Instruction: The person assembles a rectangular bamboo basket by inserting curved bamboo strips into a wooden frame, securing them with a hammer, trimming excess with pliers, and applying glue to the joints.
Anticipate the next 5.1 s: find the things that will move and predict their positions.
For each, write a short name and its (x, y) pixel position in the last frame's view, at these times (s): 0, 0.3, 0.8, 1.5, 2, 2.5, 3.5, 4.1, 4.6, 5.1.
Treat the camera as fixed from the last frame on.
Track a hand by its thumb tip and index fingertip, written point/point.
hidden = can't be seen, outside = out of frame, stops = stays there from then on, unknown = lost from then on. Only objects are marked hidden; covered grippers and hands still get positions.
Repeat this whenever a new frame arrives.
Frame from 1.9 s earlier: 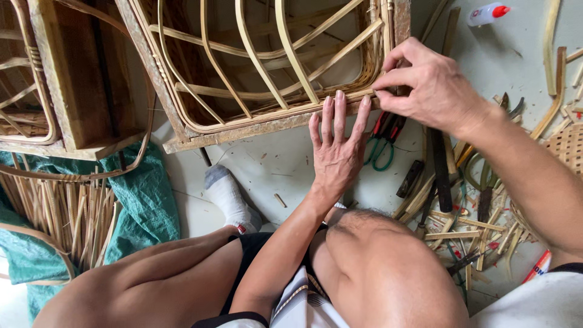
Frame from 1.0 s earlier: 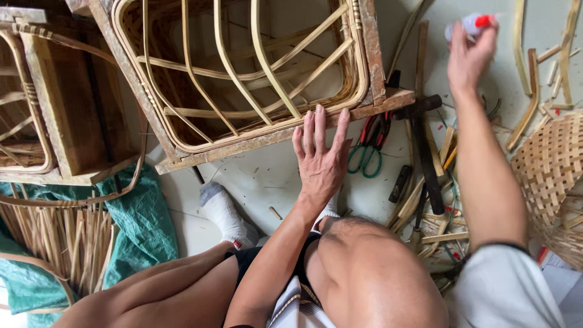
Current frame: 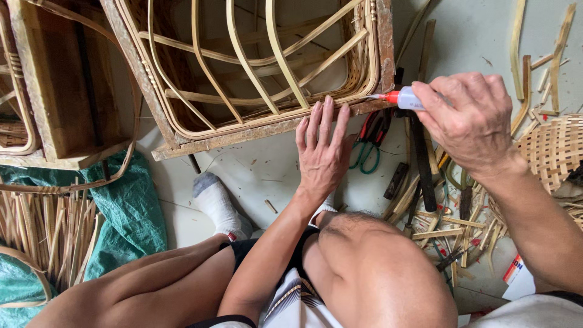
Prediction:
small white glue bottle with red cap: (407, 97) (415, 96) (393, 104) (390, 110) (371, 114) (407, 109) (417, 105) (405, 70) (407, 33) (411, 16)
left hand: (346, 136)/(343, 106) (350, 135)/(336, 119) (348, 131)/(337, 123) (295, 121)/(286, 109) (320, 126)/(324, 132) (328, 121)/(334, 136) (338, 123)/(343, 136) (334, 122)/(339, 135) (338, 123)/(343, 131) (339, 124)/(342, 131)
right hand: (418, 106)/(418, 85) (418, 102)/(424, 83) (401, 110)/(403, 91) (391, 117)/(399, 95) (381, 123)/(382, 100) (405, 111)/(399, 111) (408, 103)/(405, 110) (399, 70)/(400, 86) (401, 31)/(402, 50) (406, 20)/(407, 36)

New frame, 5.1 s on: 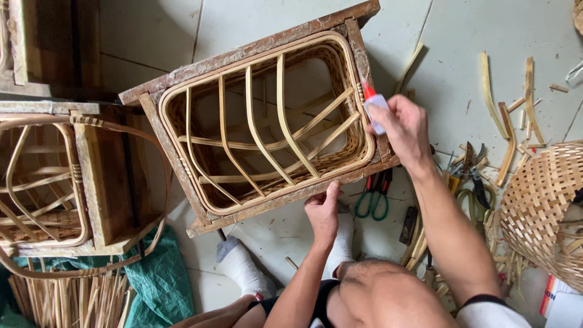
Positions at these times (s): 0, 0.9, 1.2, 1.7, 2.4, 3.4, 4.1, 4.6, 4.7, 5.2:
small white glue bottle with red cap: (376, 110) (384, 53) (366, 29) (351, 28) (311, 40) (273, 54) (241, 64) (231, 67) (229, 66) (209, 76)
left hand: (334, 183)/(339, 188) (335, 184)/(339, 185) (335, 184)/(338, 186) (337, 183)/(338, 185) (337, 183)/(338, 182) (338, 183)/(336, 177) stops
right hand: (374, 109)/(378, 116) (378, 67)/(392, 45) (371, 42)/(374, 21) (355, 37)/(356, 21) (317, 49)/(315, 31) (277, 61)/(276, 47) (247, 69)/(243, 57) (238, 72)/(235, 61) (238, 73)/(234, 62) (217, 82)/(212, 70)

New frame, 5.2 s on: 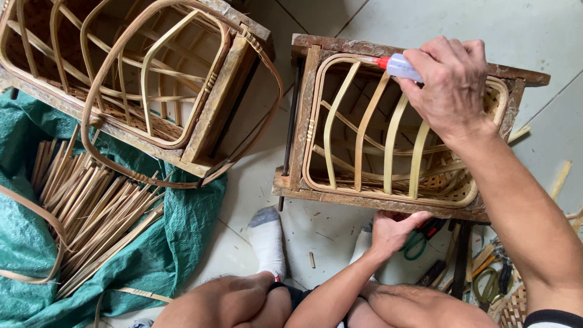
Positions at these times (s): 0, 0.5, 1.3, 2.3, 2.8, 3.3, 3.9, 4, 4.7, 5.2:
small white glue bottle with red cap: (400, 67) (391, 62) (350, 60) (299, 64) (295, 87) (291, 110) (299, 92) (301, 86) (346, 193) (341, 200)
left hand: (425, 214)/(419, 208) (425, 213)/(417, 206) (307, 187)/(322, 200) (294, 175)/(305, 196) (296, 175)/(304, 193) (293, 173)/(302, 193) (294, 173)/(304, 193) (294, 174)/(304, 192) (287, 179)/(301, 191) (289, 181)/(299, 192)
right hand: (399, 76)/(410, 65) (391, 70)/(402, 57) (360, 61)/(361, 48) (303, 59)/(304, 50) unknown

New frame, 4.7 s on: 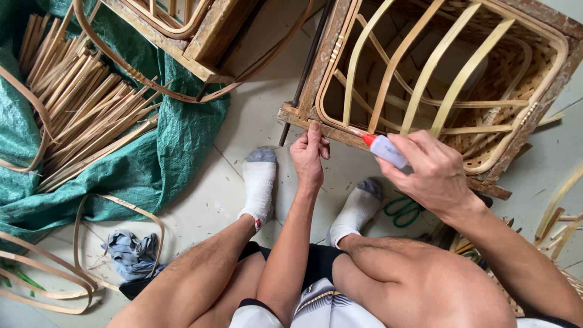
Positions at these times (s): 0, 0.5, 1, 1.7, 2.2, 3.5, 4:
small white glue bottle with red cap: (385, 149) (379, 155) (402, 166) (442, 184) (447, 184) (483, 195) (373, 54)
left hand: (313, 126)/(324, 143) (314, 129)/(321, 143) (311, 131)/(325, 149) (340, 147)/(358, 160) (343, 149)/(362, 162) (360, 155)/(373, 171) (306, 121)/(312, 143)
right hand: (384, 163)/(393, 140) (380, 161)/(388, 144) (400, 175)/(410, 156) (439, 192)/(452, 176) (446, 199)/(457, 178) (474, 202)/(495, 182) (386, 49)/(378, 37)

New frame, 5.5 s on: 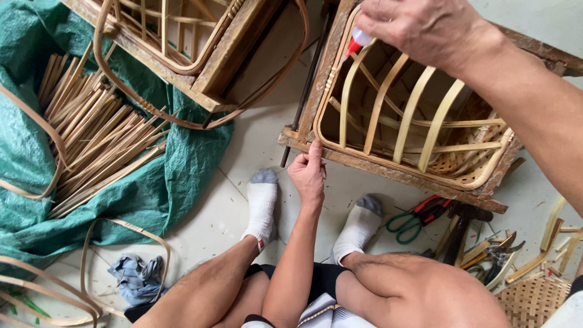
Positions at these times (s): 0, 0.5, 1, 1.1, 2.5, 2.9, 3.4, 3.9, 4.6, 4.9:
small white glue bottle with red cap: (362, 36) (394, 12) outside outside (497, 44) (486, 50) (529, 69) (569, 84) (582, 109) (529, 165)
left hand: (314, 145)/(320, 161) (312, 146)/(318, 163) (311, 148)/(319, 165) (311, 148)/(318, 166) (311, 156)/(328, 170) (322, 152)/(333, 168) (321, 151)/(333, 167) (323, 154)/(333, 171) (362, 4)/(367, 28) (283, 159)/(288, 141)

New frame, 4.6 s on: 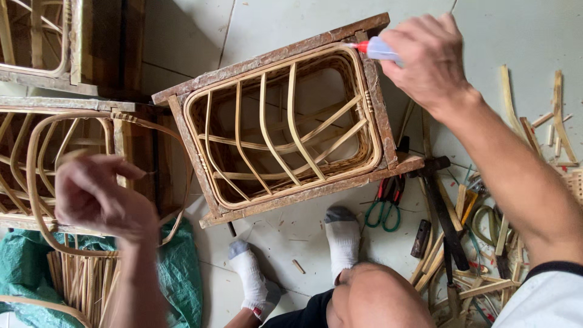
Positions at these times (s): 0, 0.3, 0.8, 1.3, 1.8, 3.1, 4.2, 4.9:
small white glue bottle with red cap: (381, 49) (390, 113) (387, 111) (397, 146) (392, 167) (332, 192) (275, 203) (340, 216)
left hand: (84, 173)/(112, 172) (202, 244)/(194, 229) (242, 221)/(211, 196) (241, 218)/(207, 198) (242, 219)/(203, 199) (233, 203)/(211, 176) (234, 204)/(217, 175) (231, 193)/(232, 185)
right hand: (383, 54)/(388, 47) (392, 108)/(386, 113) (388, 105)/(390, 117) (400, 147)/(398, 148) (391, 165)/(394, 167) (347, 201)/(338, 181) (292, 211)/(279, 193) (334, 220)/(332, 202)

